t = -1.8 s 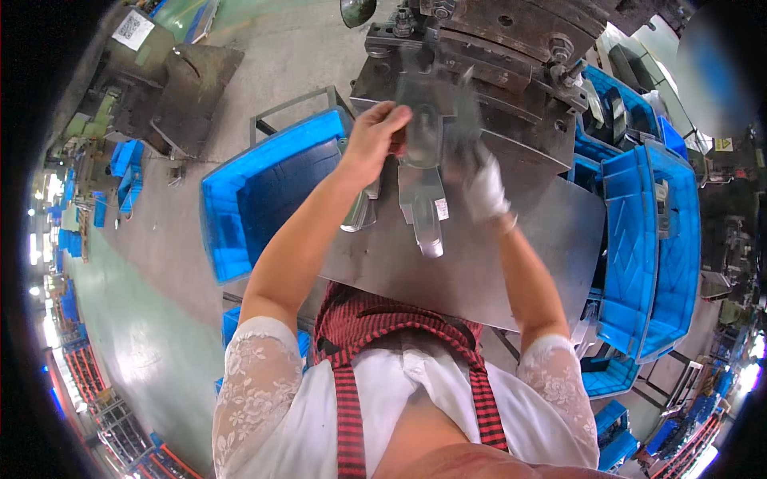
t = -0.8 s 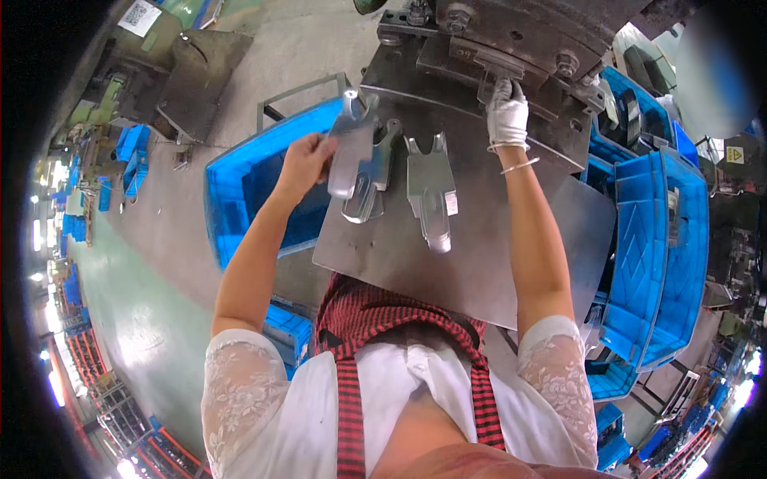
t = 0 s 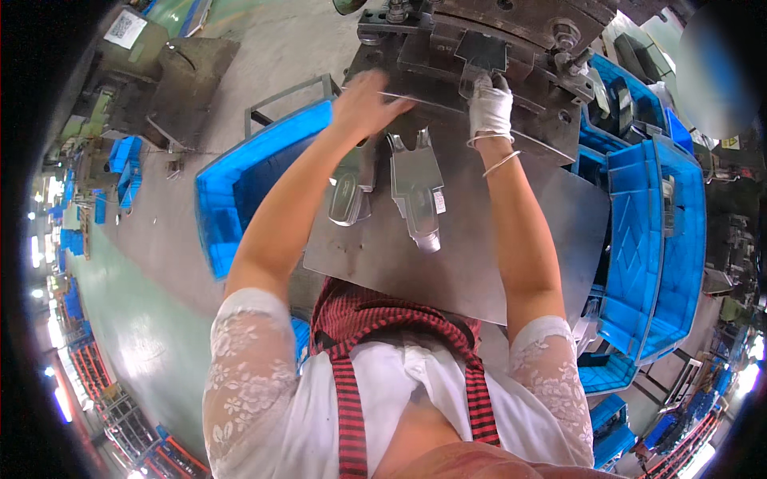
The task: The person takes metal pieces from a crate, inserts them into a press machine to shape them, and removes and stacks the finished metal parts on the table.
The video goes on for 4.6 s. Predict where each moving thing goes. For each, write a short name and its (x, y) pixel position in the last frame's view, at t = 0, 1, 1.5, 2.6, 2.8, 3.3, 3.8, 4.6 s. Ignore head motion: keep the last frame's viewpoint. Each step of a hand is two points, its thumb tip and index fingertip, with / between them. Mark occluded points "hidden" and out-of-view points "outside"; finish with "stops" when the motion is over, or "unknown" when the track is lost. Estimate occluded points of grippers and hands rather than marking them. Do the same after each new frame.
forked metal plate: (481, 57) (417, 184) (417, 184) hidden hidden hidden hidden hidden
forked metal plate: (351, 177) (469, 61) (478, 61) hidden hidden hidden hidden hidden
forked metal plate: hidden hidden (350, 169) (413, 179) (411, 188) (411, 188) (411, 188) hidden
forked metal plate: hidden hidden hidden (338, 122) (378, 110) (479, 57) (475, 66) (419, 181)
forked metal plate: hidden hidden hidden (343, 197) (343, 197) (341, 187) (339, 176) (480, 58)
left hand: (407, 100)/(381, 86) (464, 53)/(457, 63) (346, 168)/(328, 163) (317, 126)/(322, 133) (363, 114)/(366, 120) (466, 52)/(457, 56) (331, 170)/(315, 170) (464, 56)/(452, 63)
right hand: (478, 73)/(475, 74) (489, 81)/(478, 79) (475, 68)/(471, 73) (424, 170)/(437, 151) (447, 207)/(456, 194) (480, 70)/(472, 74) (479, 68)/(478, 71) (475, 71)/(469, 71)

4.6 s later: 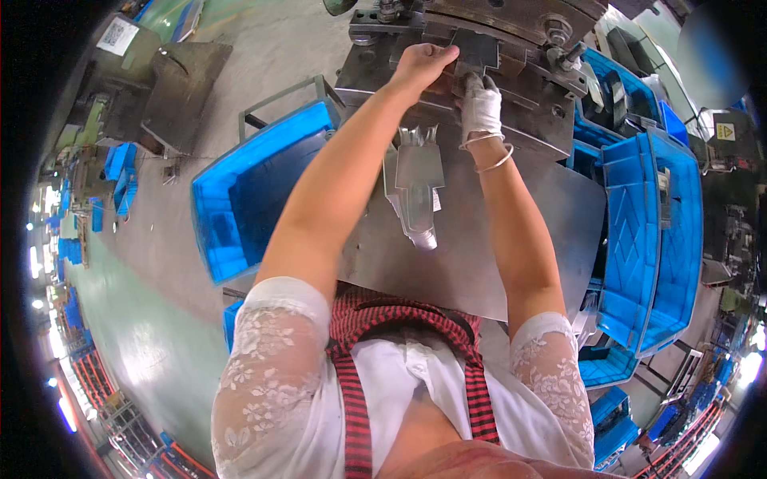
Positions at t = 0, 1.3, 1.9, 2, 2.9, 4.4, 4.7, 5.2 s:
forked metal plate: (476, 56) (402, 185) (405, 181) (405, 181) (405, 181) (405, 181) hidden hidden
forked metal plate: hidden (345, 170) (360, 138) (401, 113) (480, 69) (494, 85) (408, 182) (408, 182)
forked metal plate: hidden hidden hidden hidden (331, 126) (355, 117) (401, 81) (481, 69)
left hand: (461, 55)/(449, 62) (396, 185)/(376, 157) (339, 121)/(351, 126) (365, 119)/(364, 115) (318, 130)/(326, 134) (342, 129)/(343, 132) (392, 90)/(394, 99) (443, 110)/(433, 95)
right hand: (472, 70)/(466, 69) (432, 217)/(448, 224) (396, 172)/(403, 162) (403, 155)/(407, 147) (472, 65)/(471, 70) (480, 110)/(483, 95) (478, 152)/(481, 145) (472, 91)/(474, 87)

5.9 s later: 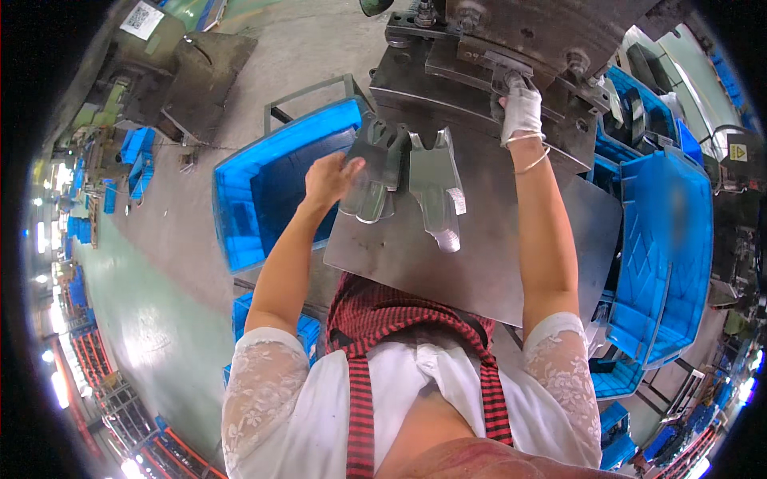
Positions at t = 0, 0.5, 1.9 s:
forked metal plate: (508, 75) (434, 186) (434, 186)
forked metal plate: (370, 168) (452, 101) (495, 81)
left hand: (360, 163)/(344, 168) (443, 97)/(443, 107) (400, 154)/(431, 164)
right hand: (507, 74)/(501, 76) (482, 180)/(489, 170) (497, 100)/(496, 98)

